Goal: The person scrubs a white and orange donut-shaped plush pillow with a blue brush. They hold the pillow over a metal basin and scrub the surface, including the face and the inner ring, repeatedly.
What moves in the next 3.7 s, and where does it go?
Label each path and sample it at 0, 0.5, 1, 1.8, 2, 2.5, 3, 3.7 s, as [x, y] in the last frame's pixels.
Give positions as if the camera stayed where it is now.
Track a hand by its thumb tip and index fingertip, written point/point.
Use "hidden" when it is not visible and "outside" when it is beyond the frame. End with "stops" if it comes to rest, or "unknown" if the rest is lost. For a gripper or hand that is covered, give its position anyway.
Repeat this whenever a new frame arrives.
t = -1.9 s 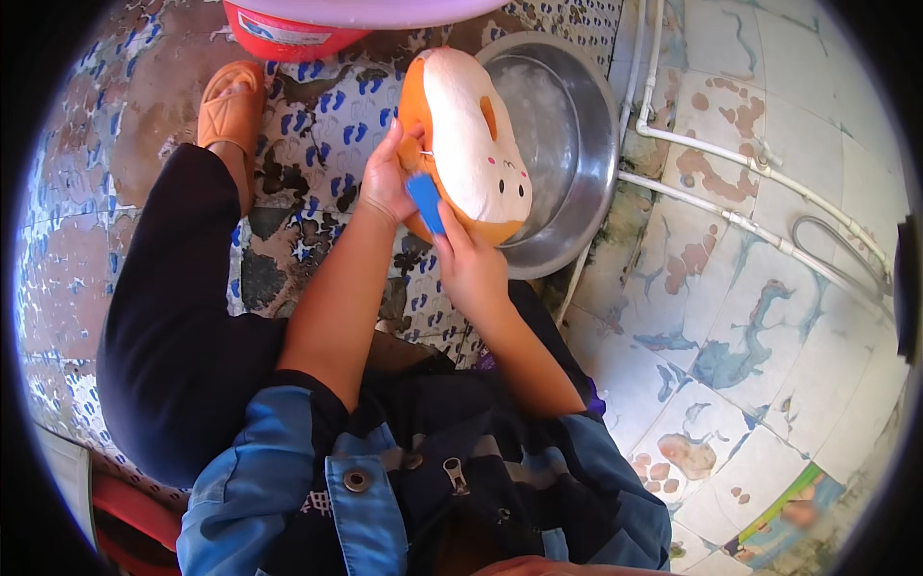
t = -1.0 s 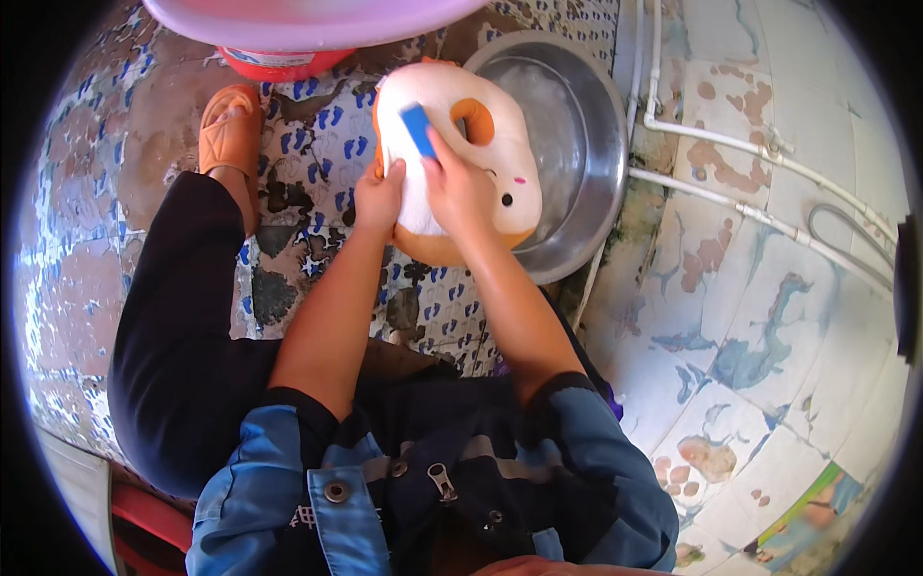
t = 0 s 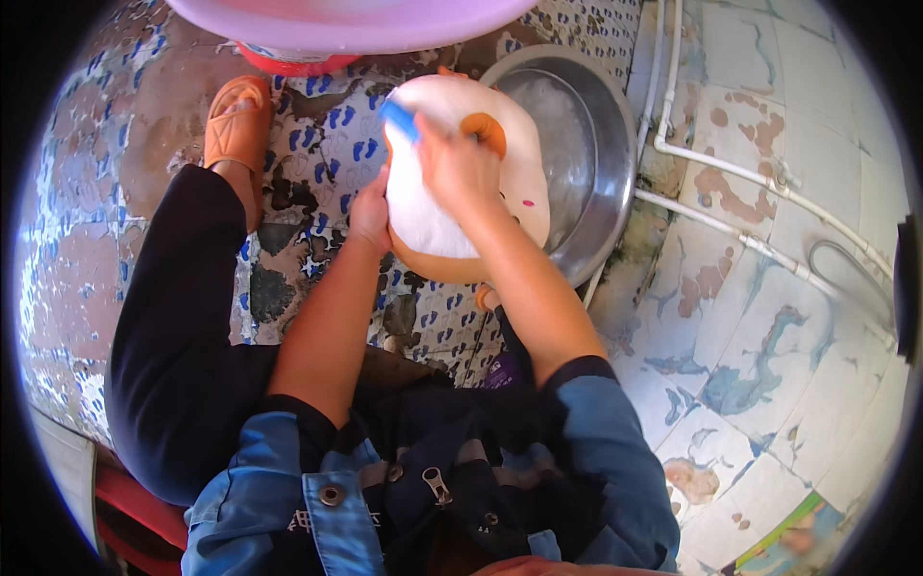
white and orange donut plush pillow: [466, 174] [462, 188] [458, 179] [464, 188] [461, 190] [460, 191] [452, 191] [465, 186]
blue scrub brush: [404, 122] [453, 145] outside [489, 92] [500, 256] [485, 244] [473, 244] [439, 114]
left hand: [385, 167]/[409, 164] [432, 183]/[426, 178] [442, 186]/[430, 166] [437, 188]/[428, 172] [431, 194]/[422, 174] [419, 193]/[417, 183] [406, 195]/[407, 185] [421, 183]/[422, 175]
right hand: [422, 148]/[424, 122] [458, 170]/[466, 146] outside [519, 125]/[504, 79] [512, 277]/[507, 246] [486, 263]/[488, 229] [480, 274]/[485, 239] [448, 151]/[453, 119]

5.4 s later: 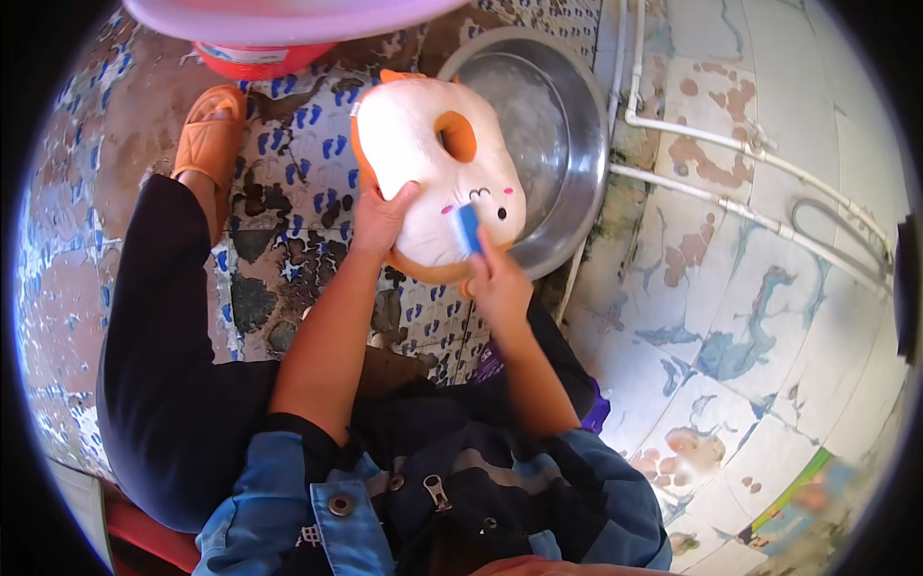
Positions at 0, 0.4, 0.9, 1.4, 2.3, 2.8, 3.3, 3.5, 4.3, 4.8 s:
blue scrub brush: [469, 230] [432, 208] [505, 168] [425, 180] [500, 185] [507, 224] [433, 263] [532, 235] [513, 229] [421, 251]
left hand: [409, 177]/[402, 173] [390, 198]/[381, 179] [391, 203]/[381, 183] [398, 201]/[388, 178] [401, 199]/[393, 178] [394, 193]/[389, 177] [391, 193]/[385, 178] [395, 192]/[390, 174] [415, 188]/[409, 172] [407, 183]/[404, 173]
right hand: [469, 244]/[475, 211] [447, 233]/[452, 203] [492, 192]/[496, 172] [447, 204]/[448, 182] [496, 219]/[505, 194] [483, 252]/[502, 229] [450, 280]/[464, 254] [499, 255]/[518, 236] [487, 256]/[505, 230] [436, 277]/[450, 244]

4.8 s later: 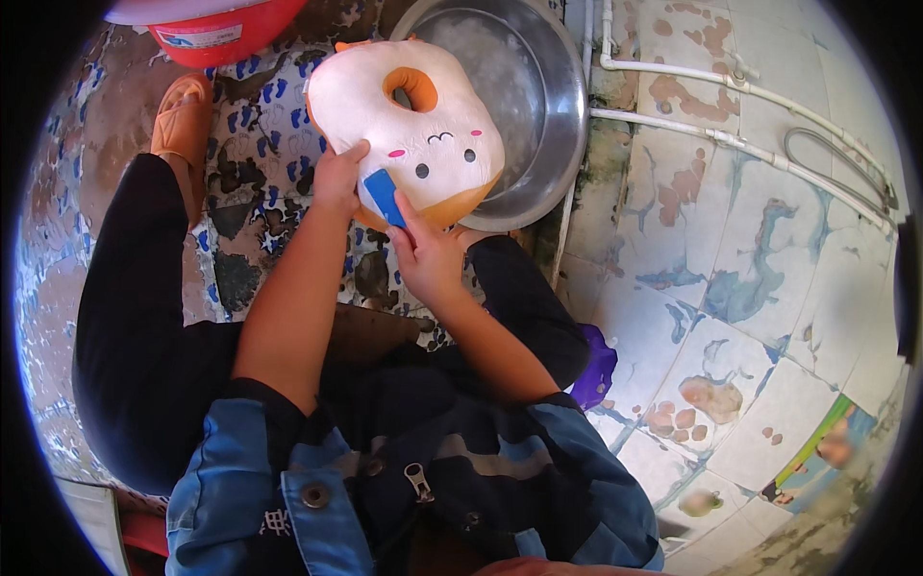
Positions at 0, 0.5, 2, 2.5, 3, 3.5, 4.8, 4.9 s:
white and orange donut plush pillow: [405, 132] [398, 135] [406, 135] [400, 129] [403, 135] [404, 148] [408, 160] [407, 159]
blue scrub brush: [387, 200] [444, 153] [337, 121] [345, 124] [392, 94] [382, 84] [373, 100] [362, 119]
left hand: [368, 139]/[366, 131] [361, 149]/[357, 137] [378, 159]/[367, 139] [382, 154]/[367, 139] [346, 121]/[332, 153] [347, 136]/[331, 126] [352, 153]/[326, 145] [351, 154]/[328, 145]
right hand: [406, 225]/[416, 189] [466, 176]/[476, 148] [377, 118]/[356, 108] [372, 122]/[354, 100] [408, 113]/[411, 83] [397, 109]/[396, 80] [384, 129]/[384, 99] [386, 128]/[381, 98]

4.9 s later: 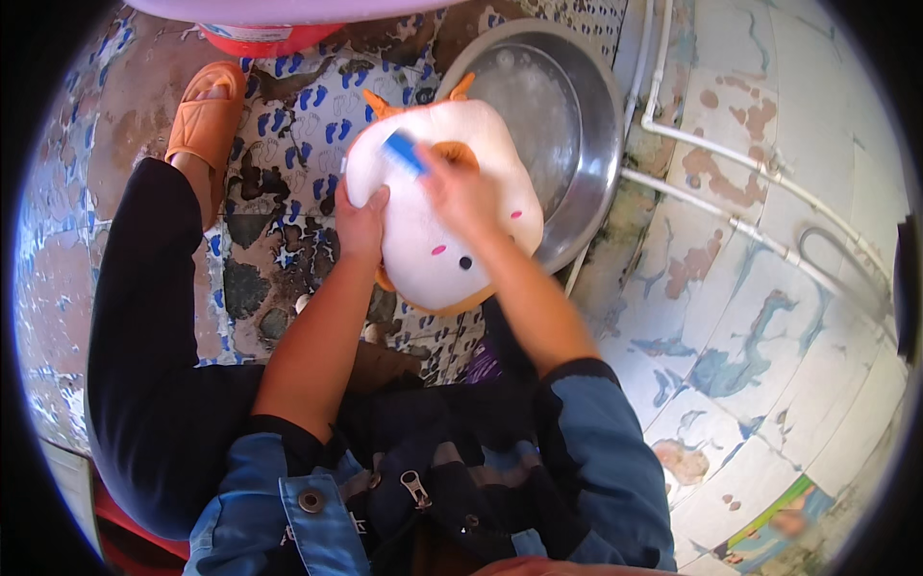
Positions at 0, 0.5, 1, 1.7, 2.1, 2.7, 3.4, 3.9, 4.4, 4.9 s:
white and orange donut plush pillow: [443, 203] [439, 204] [438, 199] [447, 195] [450, 193] [449, 175] [444, 177] [435, 178] [438, 175] [443, 179]
blue scrub brush: [407, 154] [399, 260] [460, 242] [413, 149] [424, 248] [388, 220] [388, 230] [398, 251] [416, 251] [426, 261]
left hand: [387, 187]/[363, 169] [355, 167]/[361, 164] [358, 157]/[362, 150] [373, 141]/[398, 140] [382, 139]/[404, 142] [366, 119]/[384, 123] [373, 180]/[394, 199] [359, 178]/[373, 191] [368, 177]/[376, 183] [374, 174]/[388, 178]
right hand: [429, 170]/[430, 136] [428, 279]/[420, 242] [461, 250]/[463, 214] [425, 185]/[431, 150] [433, 278]/[436, 238] [411, 259]/[413, 221] [390, 266]/[409, 226] [412, 282]/[429, 246] [429, 279]/[449, 249] [442, 286]/[459, 255]

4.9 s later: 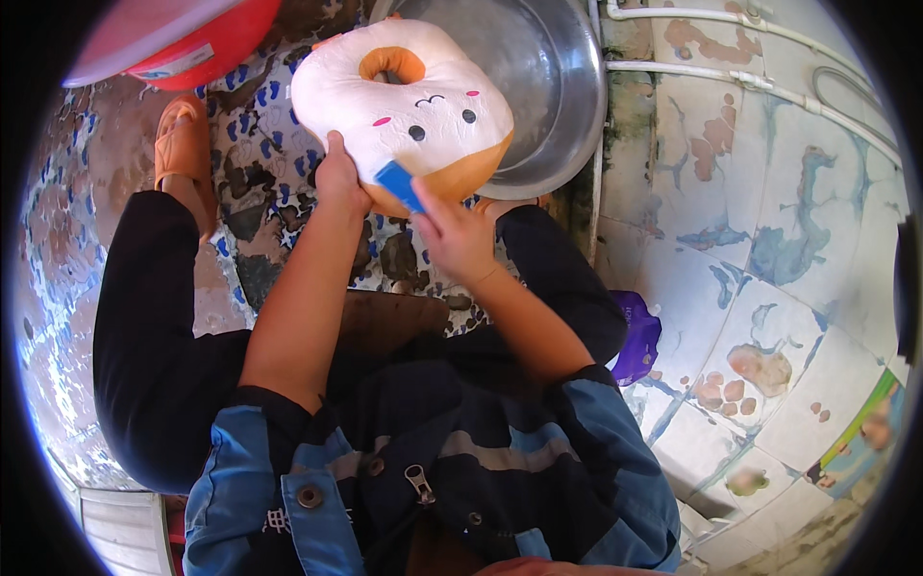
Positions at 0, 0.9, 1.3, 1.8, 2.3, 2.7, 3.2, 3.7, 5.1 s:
blue scrub brush: [401, 187] [450, 158] [530, 142] [456, 120] [380, 178] [490, 130] [500, 107] [380, 123] [428, 156]
left hand: [334, 131]/[354, 133] [383, 101]/[404, 104] [383, 115]/[390, 113] [357, 128]/[379, 126] [354, 139]/[376, 137] [355, 142]/[367, 141] [359, 138]/[368, 138] [354, 148]/[361, 145] [334, 157]/[343, 158]
right hand: [428, 209]/[431, 170] [459, 189]/[475, 152] [500, 161]/[511, 139] [448, 162]/[461, 128] [430, 187]/[430, 151] [477, 159]/[490, 133] [484, 133]/[495, 107] [430, 135]/[425, 106] [443, 183]/[448, 151]

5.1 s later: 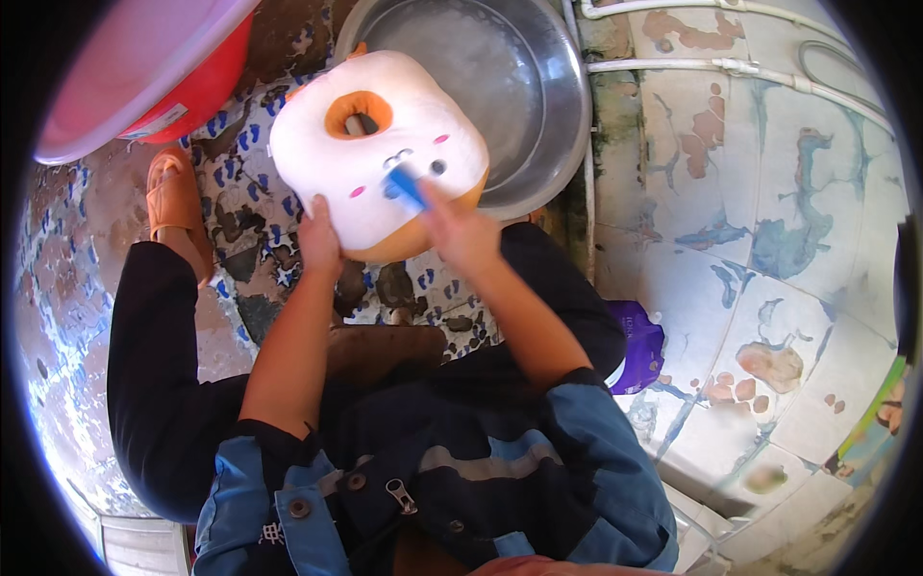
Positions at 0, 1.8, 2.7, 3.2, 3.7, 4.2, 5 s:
blue scrub brush: [408, 189] [493, 116] [399, 38] [438, 23] [308, 173] [411, 94] [378, 92]
left hand: [320, 194]/[330, 193] [429, 161]/[380, 132] [419, 177]/[405, 169] [334, 191]/[311, 177] [332, 200]/[315, 171] [330, 194]/[315, 166] [325, 193]/[311, 166]
right hand: [426, 215]/[427, 182] [469, 147]/[472, 138] [404, 73]/[404, 66] [434, 57]/[458, 16] [335, 208]/[320, 161] [440, 127]/[444, 90] [394, 118]/[414, 120]

